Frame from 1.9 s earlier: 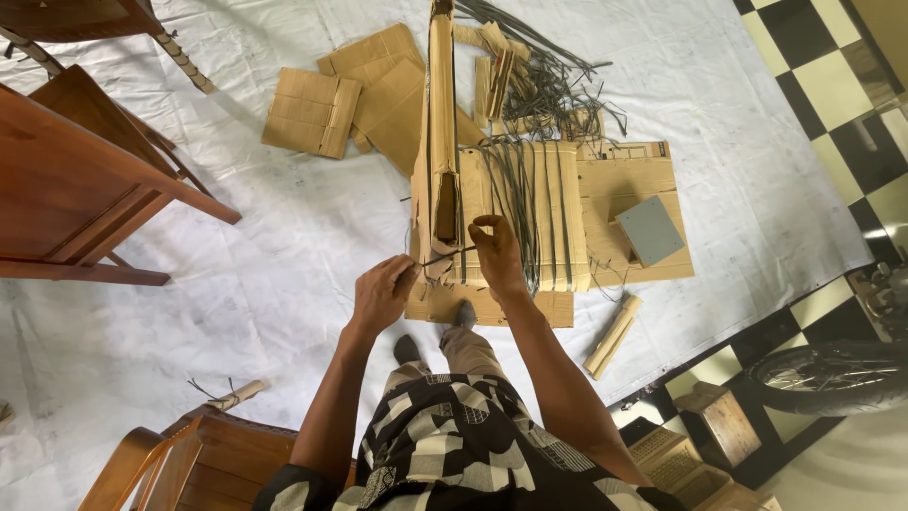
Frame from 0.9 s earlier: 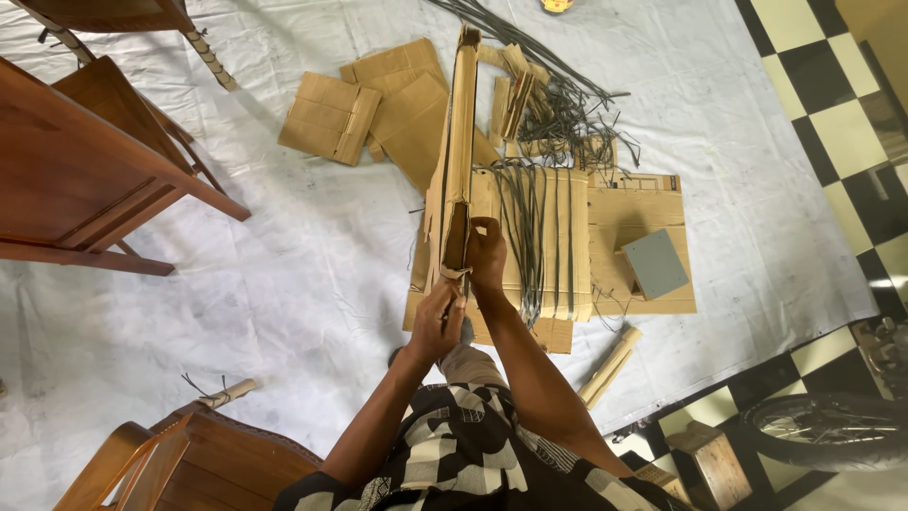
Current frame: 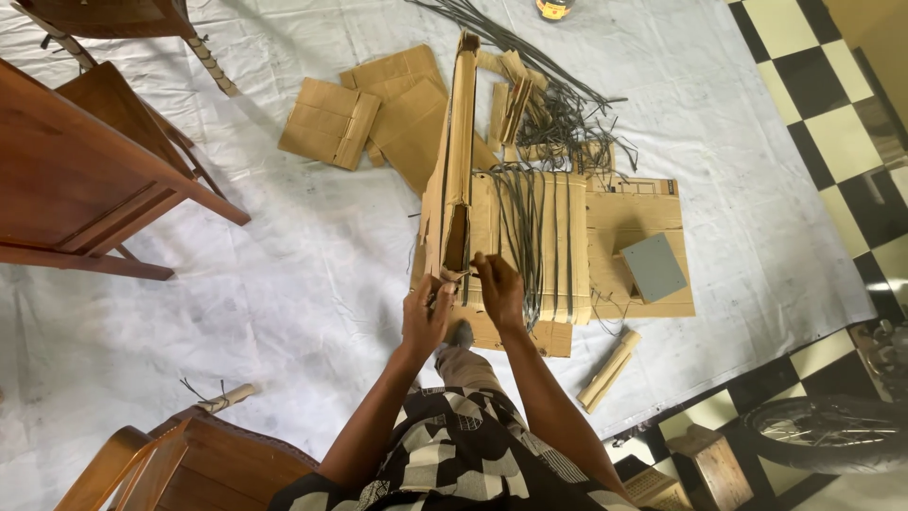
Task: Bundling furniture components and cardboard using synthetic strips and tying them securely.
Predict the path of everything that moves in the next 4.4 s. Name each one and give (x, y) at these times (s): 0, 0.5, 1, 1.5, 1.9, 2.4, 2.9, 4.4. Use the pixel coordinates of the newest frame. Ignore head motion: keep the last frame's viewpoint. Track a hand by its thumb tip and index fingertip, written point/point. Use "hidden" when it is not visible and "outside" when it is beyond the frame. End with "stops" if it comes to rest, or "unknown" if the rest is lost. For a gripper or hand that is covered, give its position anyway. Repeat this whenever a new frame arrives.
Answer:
dark gray synthetic strip: (461, 277) (458, 287) (464, 300) (466, 301) (467, 296) (464, 301) (454, 296) (441, 310)
left hand: (452, 281)/(452, 295) (454, 306)/(458, 317) (467, 317)/(469, 323) (466, 325)/(470, 322) (459, 330)/(468, 321) (457, 331)/(471, 323) (431, 304)/(442, 301) (453, 320)/(446, 316)
right hand: (479, 256)/(474, 264) (464, 297)/(459, 301) (458, 325)/(452, 328) (470, 310)/(471, 302) (472, 304)/(469, 299) (478, 293)/(466, 290) (465, 299)/(462, 299) (457, 320)/(451, 316)

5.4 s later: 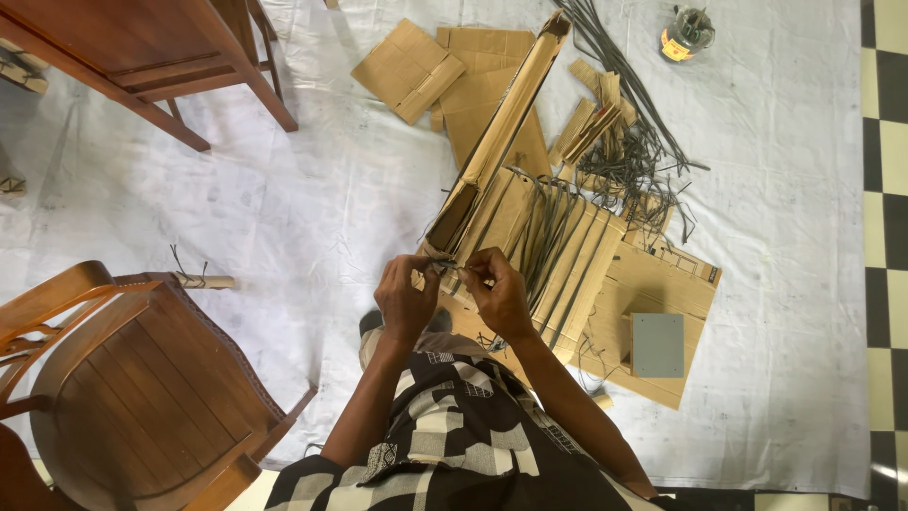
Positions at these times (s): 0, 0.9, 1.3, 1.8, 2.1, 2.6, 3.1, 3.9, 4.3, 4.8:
dark gray synthetic strip: (441, 263) (444, 270) (444, 255) (446, 250) (485, 155) stops
dark gray synthetic strip: hidden hidden hidden hidden hidden hidden (537, 254) (545, 243) (524, 256) (552, 270)
left hand: (427, 264)/(427, 262) (439, 264)/(422, 223) (428, 257)/(412, 226) (427, 249)/(406, 222) (425, 281)/(410, 275) (395, 351)/(390, 349) (380, 373)/(380, 373) (436, 325)/(436, 318) (482, 312)/(497, 299) (464, 299)/(463, 295)
right hand: (462, 270)/(468, 266) (452, 310)/(446, 314) (462, 309)/(456, 315) (467, 303)/(462, 306) (484, 317)/(481, 316) (526, 315)/(533, 312) (523, 294)/(528, 290) (540, 285)/(541, 283) (491, 308)/(489, 307) (657, 257)/(642, 261)

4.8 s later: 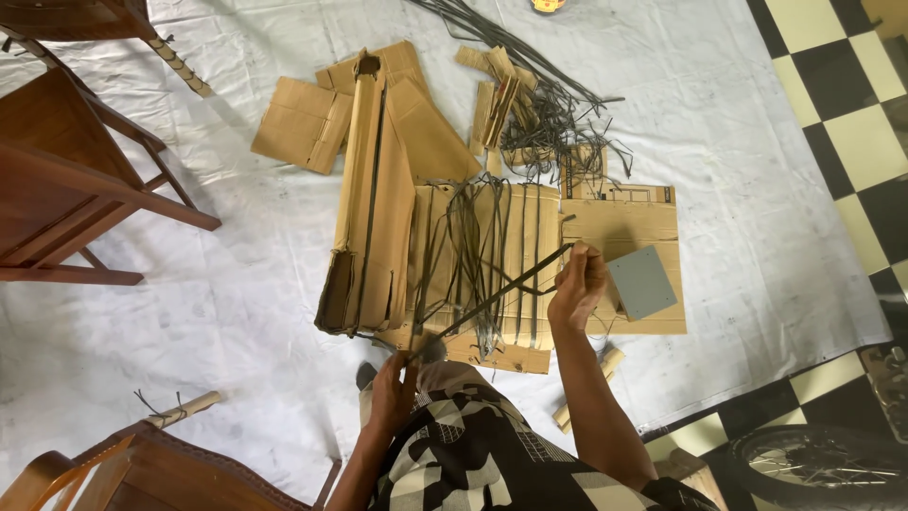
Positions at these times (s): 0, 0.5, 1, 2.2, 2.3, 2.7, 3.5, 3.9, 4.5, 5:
dark gray synthetic strip: (490, 299) (450, 298) (478, 309) (478, 280) (481, 279) (485, 247) (458, 264) (464, 283) (451, 284) (389, 163)
left hand: (419, 361)/(417, 357) (465, 350)/(448, 306) (428, 367)/(428, 371) (428, 323)/(423, 322) (426, 324)/(419, 320) (429, 314)/(425, 319) (427, 229)/(443, 226) (406, 224)/(426, 232) (357, 330)/(384, 308) (267, 277)/(296, 256)
right hand: (580, 248)/(569, 256) (464, 324)/(460, 320) (521, 241)/(529, 256) (565, 222)/(551, 242) (583, 223)/(559, 230) (588, 223)/(576, 194) (481, 284)/(478, 288) (505, 315)/(505, 319) (513, 274)/(507, 284) (500, 179)/(488, 183)

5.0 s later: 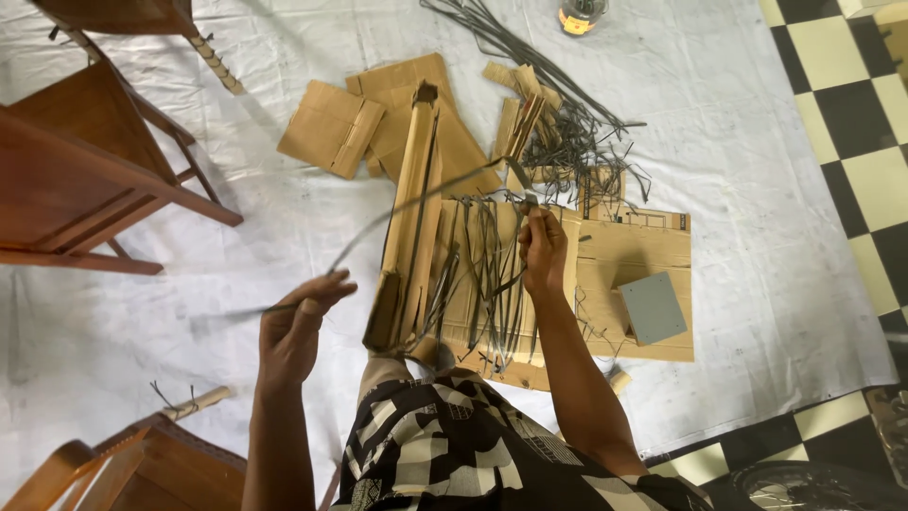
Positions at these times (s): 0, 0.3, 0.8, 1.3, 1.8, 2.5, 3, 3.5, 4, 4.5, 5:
dark gray synthetic strip: (433, 190) (428, 89) (430, 114) (427, 167) (436, 208) (440, 241) (439, 264) (410, 354) (393, 375) stops
left hand: (313, 301)/(339, 279) (317, 188)/(342, 157) (323, 179)/(347, 168) (343, 230)/(346, 213) (360, 281)/(366, 265) (376, 312)/(377, 304) (376, 340)/(376, 339) (375, 372)/(378, 372) (381, 389)/(379, 395) stops
right hand: (536, 209)/(523, 212) (515, 166)/(503, 165) (470, 184)/(465, 188) (438, 237)/(429, 236) (440, 255)/(430, 252) (443, 303)/(431, 297) (436, 340)/(423, 337) (393, 397)/(391, 400) (363, 427)/(368, 430) (374, 449)/(384, 427) (384, 398)/(386, 390)

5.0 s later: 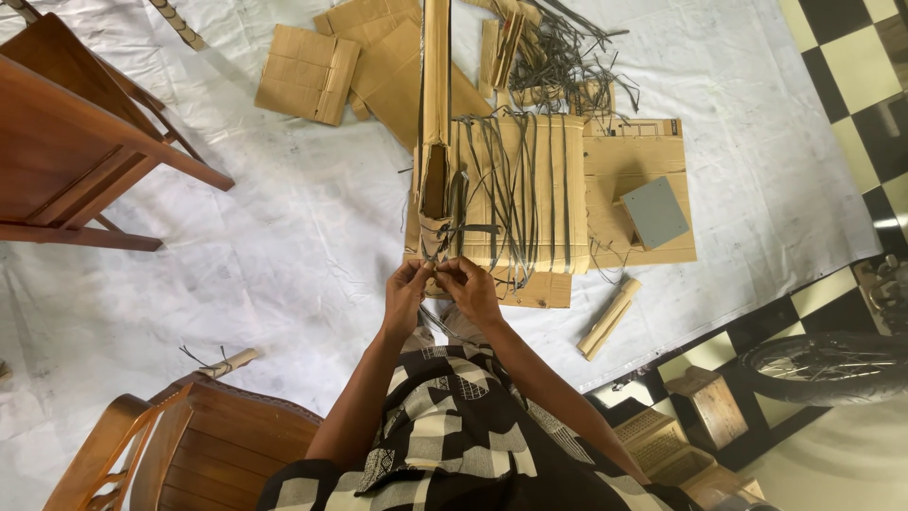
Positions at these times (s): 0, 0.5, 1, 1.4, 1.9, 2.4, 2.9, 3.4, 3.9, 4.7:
left hand: (431, 263)/(431, 270) (422, 251)/(431, 257) (430, 258)/(442, 269) (430, 258)/(444, 268) (427, 252)/(441, 266) (431, 254)/(444, 266) (428, 253)/(441, 258) (425, 259)/(433, 266) (416, 272)/(417, 287) (331, 280)/(348, 289)
right hand: (437, 275)/(437, 268) (435, 290)/(434, 287) (450, 350)/(452, 348) (438, 301)/(434, 284) (444, 317)/(439, 314) (433, 313)/(439, 320) (431, 269)/(431, 256) (431, 267)/(428, 264) (429, 274)/(422, 265) (434, 264)/(438, 270)

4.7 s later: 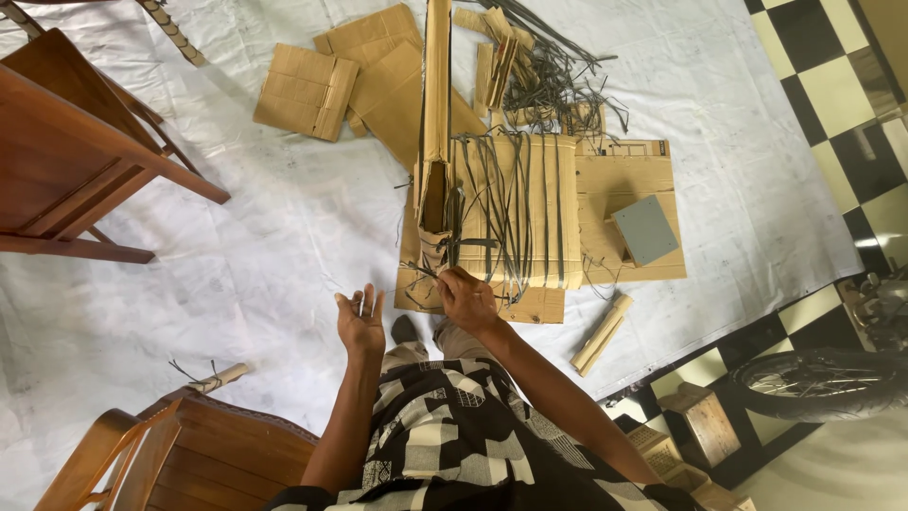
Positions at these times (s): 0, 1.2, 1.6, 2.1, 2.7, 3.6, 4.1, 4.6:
left hand: (334, 293)/(350, 303) (428, 316)/(429, 300) (414, 295)/(423, 308) (417, 296)/(422, 313) (417, 303)/(416, 309) (431, 271)/(438, 269) (436, 289)/(437, 279) (399, 275)/(401, 276)

